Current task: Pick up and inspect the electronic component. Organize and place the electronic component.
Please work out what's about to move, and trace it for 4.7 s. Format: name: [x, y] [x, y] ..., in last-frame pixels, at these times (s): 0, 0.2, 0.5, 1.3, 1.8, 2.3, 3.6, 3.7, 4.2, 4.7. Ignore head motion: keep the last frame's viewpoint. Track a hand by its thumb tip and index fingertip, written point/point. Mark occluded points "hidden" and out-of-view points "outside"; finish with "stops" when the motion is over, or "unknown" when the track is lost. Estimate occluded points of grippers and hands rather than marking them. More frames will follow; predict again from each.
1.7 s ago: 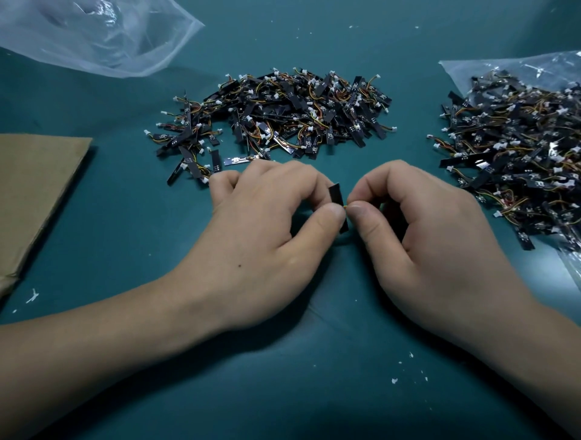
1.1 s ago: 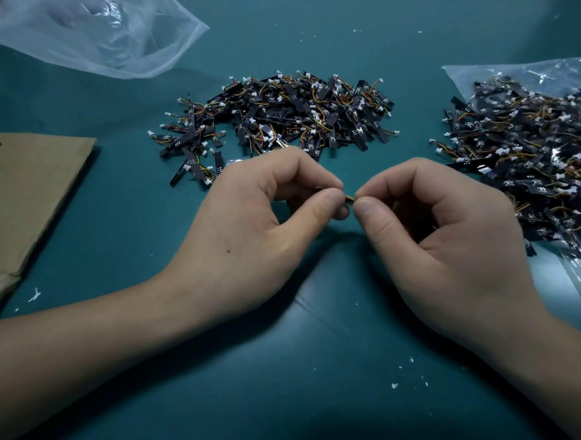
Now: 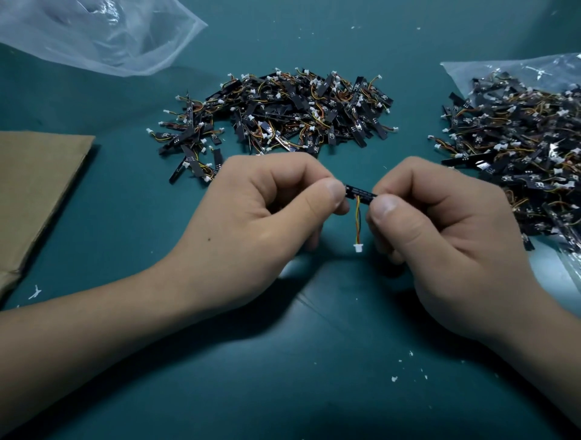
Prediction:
black circuit strip with wired plug: [359, 194] [354, 200] [360, 219] [358, 219] [357, 225] [356, 208] hidden hidden hidden hidden
black circuit strip with wired plug: hidden hidden hidden hidden hidden hidden hidden hidden [286, 197] [321, 222]
left hand: [336, 183]/[340, 213] [339, 191]/[335, 219] [354, 214]/[305, 250] [348, 209]/[299, 246] [345, 208]/[305, 250] [342, 202]/[299, 242] [300, 215]/[286, 181] [312, 251]/[299, 207] [277, 193]/[289, 189] [313, 215]/[331, 182]
right hand: [379, 195]/[379, 231] [366, 209]/[353, 255] [360, 224]/[377, 272] [355, 225]/[368, 272] [367, 228]/[370, 280] [363, 210]/[391, 256] [411, 169]/[408, 117] [361, 211]/[343, 167] [346, 225]/[336, 231] [330, 224]/[328, 235]

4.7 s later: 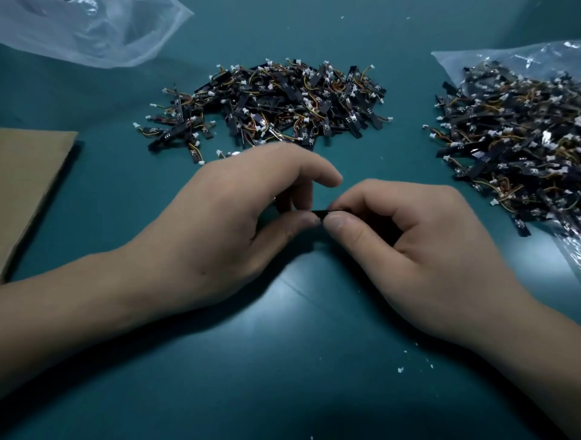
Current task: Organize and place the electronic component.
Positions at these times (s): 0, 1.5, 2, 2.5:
black circuit strip with wired plug: [320, 215] [327, 229] [329, 233] hidden
left hand: [312, 208]/[330, 173] [311, 224]/[302, 214] unknown
right hand: [330, 217]/[327, 227] [342, 232]/[344, 264] [344, 234]/[342, 266] [405, 155]/[386, 217]

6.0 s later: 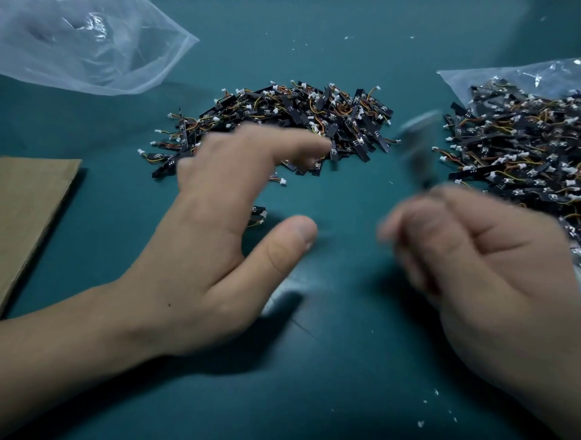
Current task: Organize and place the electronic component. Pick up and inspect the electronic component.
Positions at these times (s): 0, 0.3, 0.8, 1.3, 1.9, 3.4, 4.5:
black circuit strip with wired plug: [256, 215] [278, 216] [310, 218] [335, 257] [339, 226] [351, 245] [346, 270]
left hand: [315, 190]/[309, 175] [252, 233]/[281, 194] [300, 202]/[312, 204] [338, 256]/[354, 228] [265, 185]/[299, 161] [324, 264]/[311, 264] [327, 261]/[316, 278]
right hand: [403, 212]/[375, 238] [355, 248]/[335, 240] [340, 266]/[333, 224] [336, 267]/[347, 269] [368, 235]/[377, 244] [378, 226]/[367, 262] [356, 276]/[373, 308]

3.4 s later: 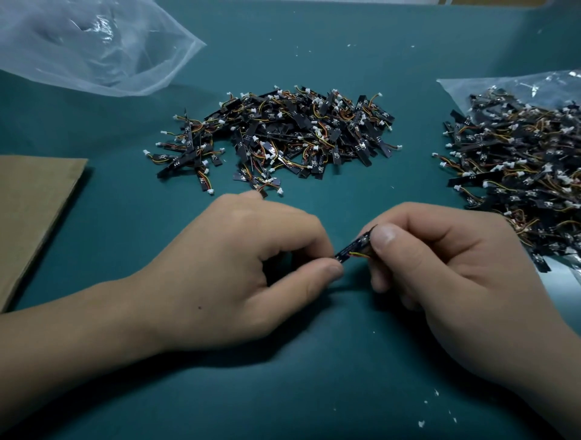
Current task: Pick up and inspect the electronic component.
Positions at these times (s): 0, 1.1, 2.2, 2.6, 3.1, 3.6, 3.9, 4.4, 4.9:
black circuit strip with wired plug: [354, 247] [349, 271] [347, 275] [341, 271] [338, 265] [355, 275] [371, 237] [363, 256] [549, 70]
left hand: [327, 265]/[313, 266] [330, 262]/[319, 279] [340, 266]/[316, 276] [319, 269]/[311, 280] [320, 264]/[312, 277] [345, 266]/[324, 288] [356, 230]/[356, 264] [344, 243]/[348, 273] [338, 260]/[365, 195]
right hand: [381, 228]/[370, 264] [360, 277]/[375, 309] [357, 272]/[370, 309] [354, 269]/[370, 306] [351, 267]/[359, 298] [368, 279]/[385, 312] [381, 248]/[385, 284] [374, 265]/[420, 293] [458, 170]/[463, 102]

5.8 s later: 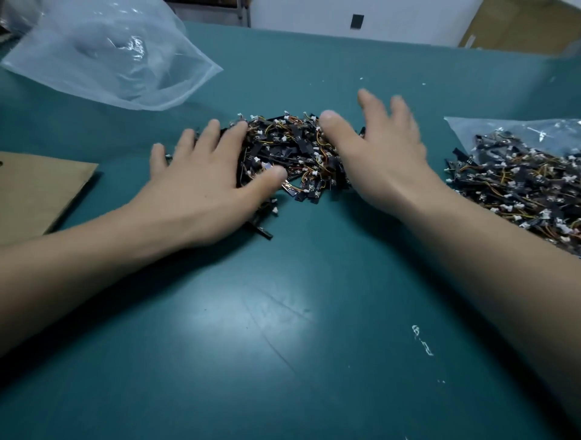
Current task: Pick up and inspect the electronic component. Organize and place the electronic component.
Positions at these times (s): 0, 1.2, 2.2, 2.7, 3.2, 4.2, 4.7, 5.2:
small pile of black wired circuit boards: [281, 159] [265, 203] [257, 200] stops
black circuit strip with wired plug: hidden hidden [333, 288] [353, 276] [363, 274] [364, 287] [351, 300] [349, 298]
left hand: [281, 172]/[248, 123] [312, 252]/[291, 169] [350, 282]/[333, 269] unknown
right hand: [323, 115]/[356, 94] [343, 262]/[342, 254] [358, 287]/[354, 289] [365, 283]/[364, 285] [376, 286]/[376, 275] [382, 281]/[376, 314] [359, 291]/[364, 342] [360, 291]/[357, 337]

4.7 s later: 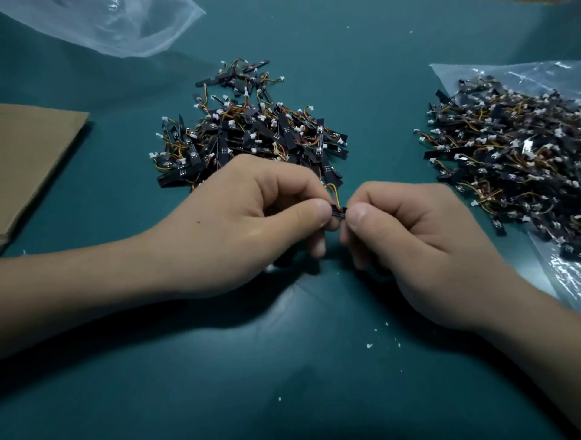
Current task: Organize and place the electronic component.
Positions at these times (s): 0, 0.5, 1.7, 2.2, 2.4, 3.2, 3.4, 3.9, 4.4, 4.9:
black circuit strip with wired plug: [339, 212] [337, 210] [334, 212] [336, 217] [350, 210] hidden hidden hidden hidden hidden
black circuit strip with wired plug: [331, 176] [331, 176] [331, 176] [331, 176] [331, 176] [331, 176] [331, 176] [331, 175] [345, 190] [337, 204]
left hand: [329, 208]/[334, 232] [325, 200]/[330, 228] [323, 199]/[330, 228] [334, 205]/[330, 233] [327, 188]/[343, 196] [327, 223]/[334, 241] [329, 225]/[336, 242] [328, 225]/[336, 240] [328, 186]/[340, 181] [325, 197]/[326, 230]
right hand: [346, 204]/[350, 246] [346, 203]/[345, 241] [342, 209]/[344, 247] [338, 220]/[389, 262] [353, 210]/[397, 254] [321, 220]/[310, 218] [328, 213]/[332, 215] [340, 196]/[332, 177] [354, 194]/[364, 159] [344, 209]/[354, 254]

